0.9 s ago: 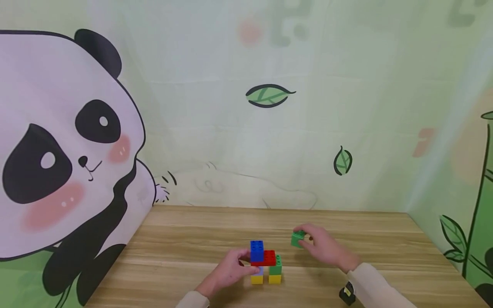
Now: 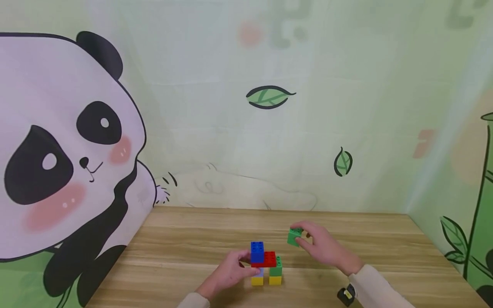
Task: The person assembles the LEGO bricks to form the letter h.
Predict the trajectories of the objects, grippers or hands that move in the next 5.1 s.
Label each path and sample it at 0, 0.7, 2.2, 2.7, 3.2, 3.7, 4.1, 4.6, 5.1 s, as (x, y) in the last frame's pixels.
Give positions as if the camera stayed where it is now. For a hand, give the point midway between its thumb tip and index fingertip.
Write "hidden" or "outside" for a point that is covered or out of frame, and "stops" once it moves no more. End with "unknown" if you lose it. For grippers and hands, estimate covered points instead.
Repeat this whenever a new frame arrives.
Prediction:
green square LEGO brick: (294, 237) (295, 232) (272, 245) (271, 248) (270, 246) (265, 244) (263, 243) (260, 242) (258, 242)
right hand: (286, 227) (286, 223) (265, 236) (264, 239) (264, 237) (258, 236) (257, 237) (253, 236) (252, 237)

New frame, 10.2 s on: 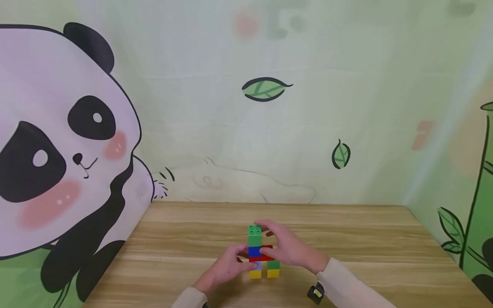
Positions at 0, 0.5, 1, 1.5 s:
green square LEGO brick: (255, 236) (255, 236) (259, 226) (262, 221)
right hand: (252, 229) (262, 238) (268, 242) (269, 242)

